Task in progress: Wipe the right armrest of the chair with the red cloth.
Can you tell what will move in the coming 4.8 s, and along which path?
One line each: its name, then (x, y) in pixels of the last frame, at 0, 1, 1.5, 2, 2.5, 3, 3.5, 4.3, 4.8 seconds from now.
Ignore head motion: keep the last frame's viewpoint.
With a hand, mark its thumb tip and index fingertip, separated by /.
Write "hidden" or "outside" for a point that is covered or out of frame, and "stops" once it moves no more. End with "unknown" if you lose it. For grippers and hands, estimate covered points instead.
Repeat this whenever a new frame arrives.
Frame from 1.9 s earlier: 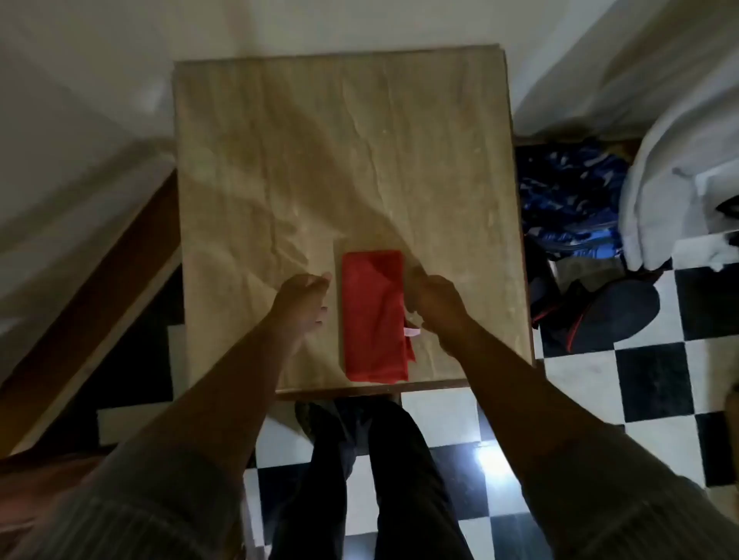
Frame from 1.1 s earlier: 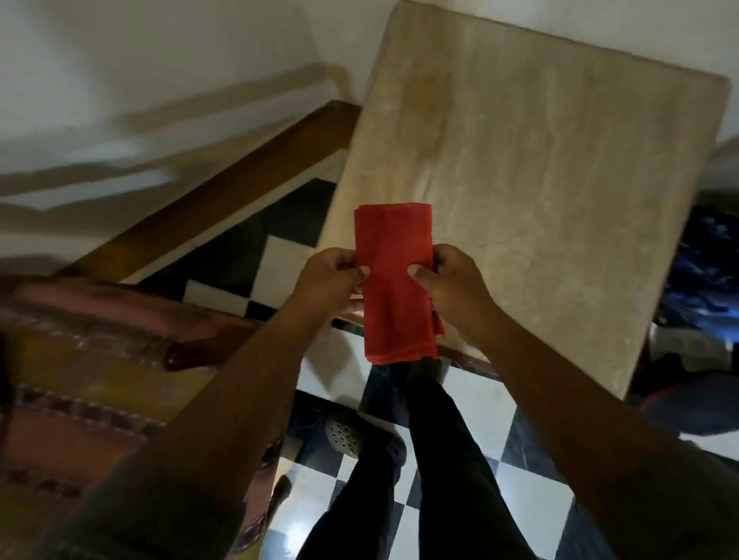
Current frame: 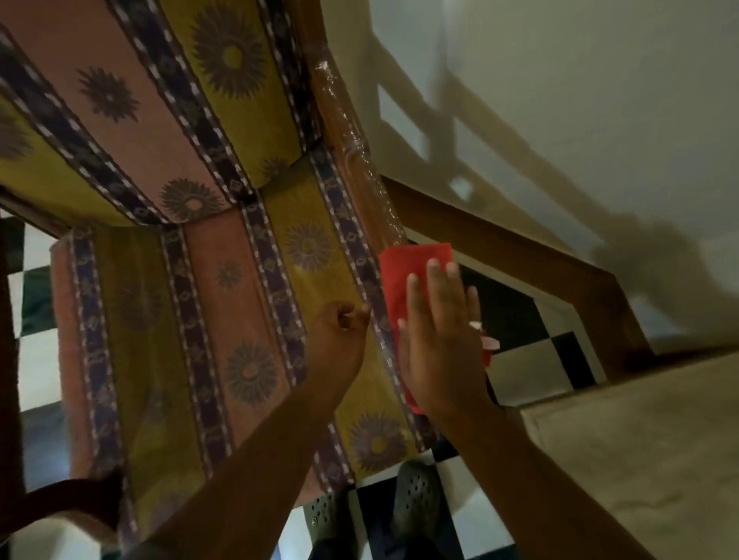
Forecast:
folded red cloth: (425, 327) (390, 275) (387, 258) (394, 252) (385, 247) (374, 210) (341, 147) (330, 103) (328, 104)
left hand: (366, 301)/(359, 306) (363, 320)/(329, 275) (361, 319)/(327, 274) (363, 321)/(328, 274) (363, 323)/(331, 277) (353, 309)/(330, 259) (311, 259)/(303, 211) stops
right hand: (400, 319)/(419, 277) (375, 268)/(380, 219) (371, 242)/(384, 199) (376, 231)/(395, 189) (361, 247)/(359, 203) (350, 213)/(350, 171) (324, 134)/(336, 94) (302, 85)/(312, 45) (296, 93)/(312, 49)

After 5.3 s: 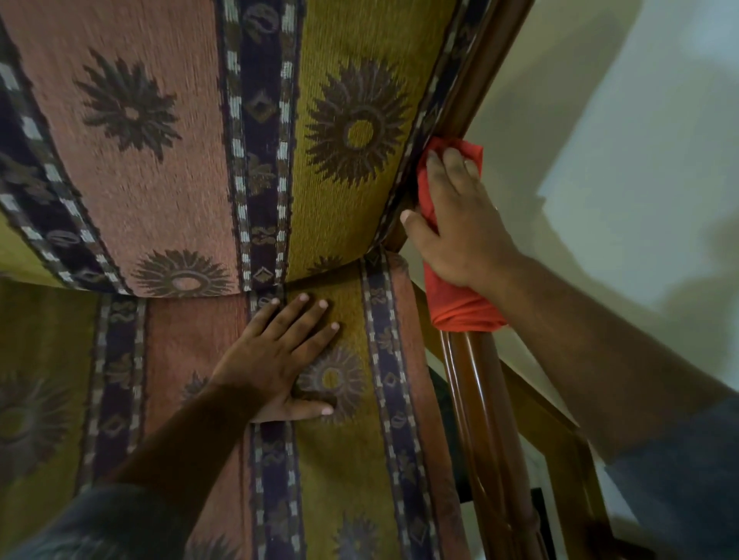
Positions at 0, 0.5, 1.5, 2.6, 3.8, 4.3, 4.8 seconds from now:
folded red cloth: (458, 234) (455, 233) (454, 228) (462, 256) outside (468, 294) (487, 336)
left hand: (333, 409)/(328, 326) (333, 408)/(328, 325) (335, 404)/(328, 321) (344, 407)/(333, 320) (341, 471)/(331, 376) stops
right hand: (404, 210)/(435, 151) (384, 220)/(431, 149) (410, 200)/(431, 145) (424, 233)/(448, 174) (491, 522)/(506, 442) (440, 245)/(470, 198) (459, 277)/(475, 229)

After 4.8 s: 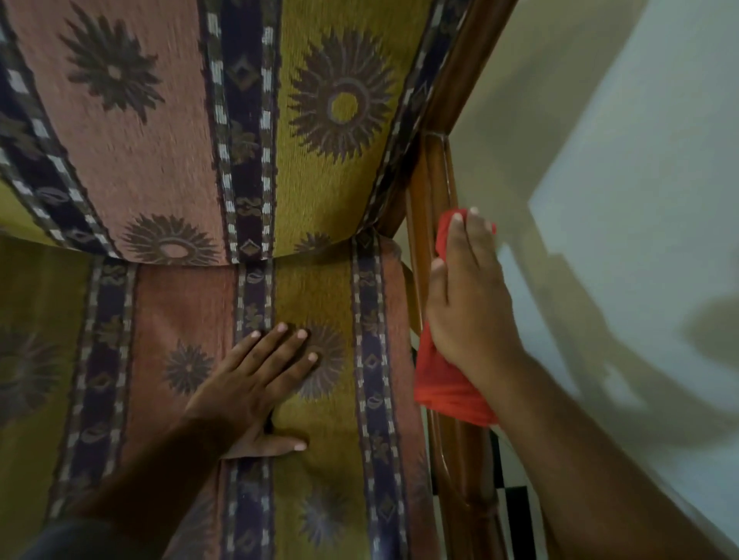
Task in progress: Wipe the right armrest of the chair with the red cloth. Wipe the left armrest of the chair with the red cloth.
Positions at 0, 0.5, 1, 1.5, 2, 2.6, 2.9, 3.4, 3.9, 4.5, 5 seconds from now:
folded red cloth: (461, 318) (455, 288) (445, 244) (466, 390) (467, 421) outside hidden outside outside outside outside
left hand: (307, 445)/(307, 355) (306, 447)/(309, 355) (307, 445)/(308, 353) (310, 437)/(309, 350) (472, 407)/(448, 440) outside unknown
right hand: (436, 257)/(457, 210) (441, 223)/(449, 199) (428, 185)/(444, 151) (425, 371)/(442, 297) (509, 393)/(488, 390) (293, 526)/(321, 475) unknown

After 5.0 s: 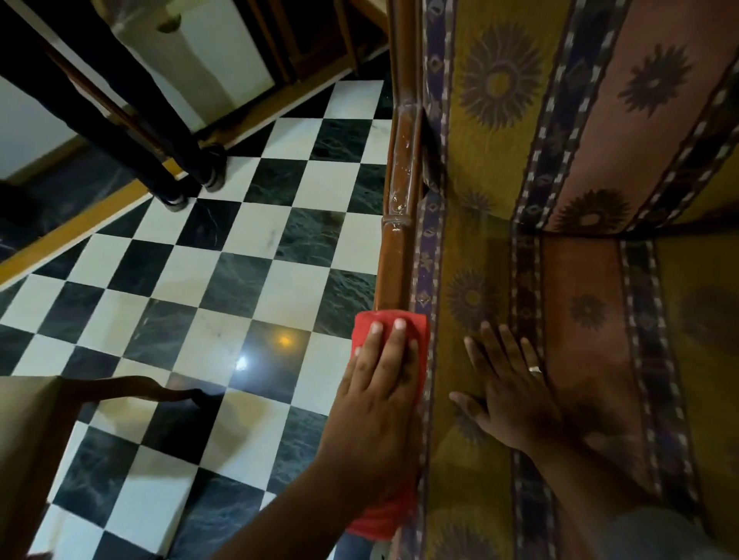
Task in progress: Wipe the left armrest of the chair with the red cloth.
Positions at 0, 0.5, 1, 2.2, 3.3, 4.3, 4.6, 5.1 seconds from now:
folded red cloth: (383, 421) (399, 282) (398, 289) (412, 168) (407, 181) (412, 173) (411, 175) (406, 214)
left hand: (429, 401)/(412, 339) (430, 257)/(420, 204) (425, 265)/(402, 218) (442, 148)/(403, 102) (437, 168)/(429, 111) (452, 165)/(414, 100) (453, 171)/(415, 103) (443, 211)/(423, 148)
right hand: (454, 395)/(472, 339) (455, 394)/(473, 338) (460, 324)/(476, 280) (451, 311)/(468, 262) stops

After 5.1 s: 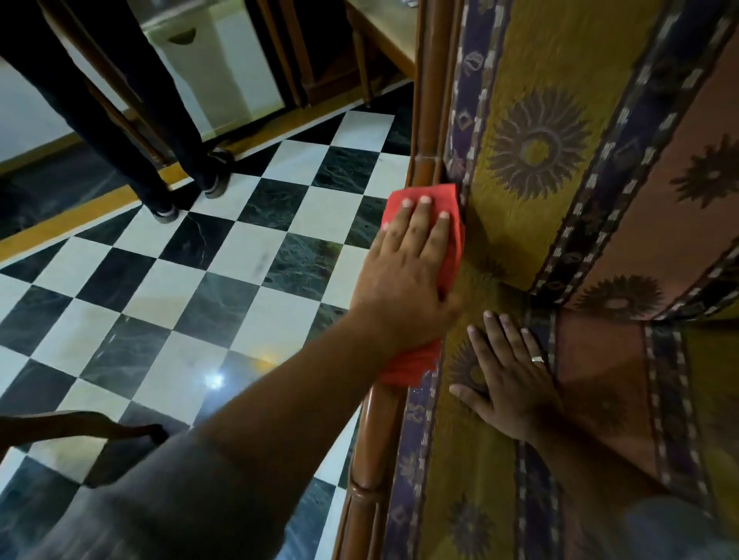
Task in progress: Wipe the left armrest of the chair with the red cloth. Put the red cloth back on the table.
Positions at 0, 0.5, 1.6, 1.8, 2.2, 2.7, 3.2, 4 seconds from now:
folded red cloth: (416, 283) (414, 266) outside outside outside hidden hidden hidden
left hand: (459, 286)/(441, 210) (452, 269)/(436, 198) outside/(401, 467) (347, 513)/(309, 440) (307, 548)/(320, 548) unknown
right hand: (452, 385)/(475, 329) (453, 388)/(476, 329) (452, 466)/(483, 416) (435, 462)/(424, 451) (401, 554)/(401, 548) unknown

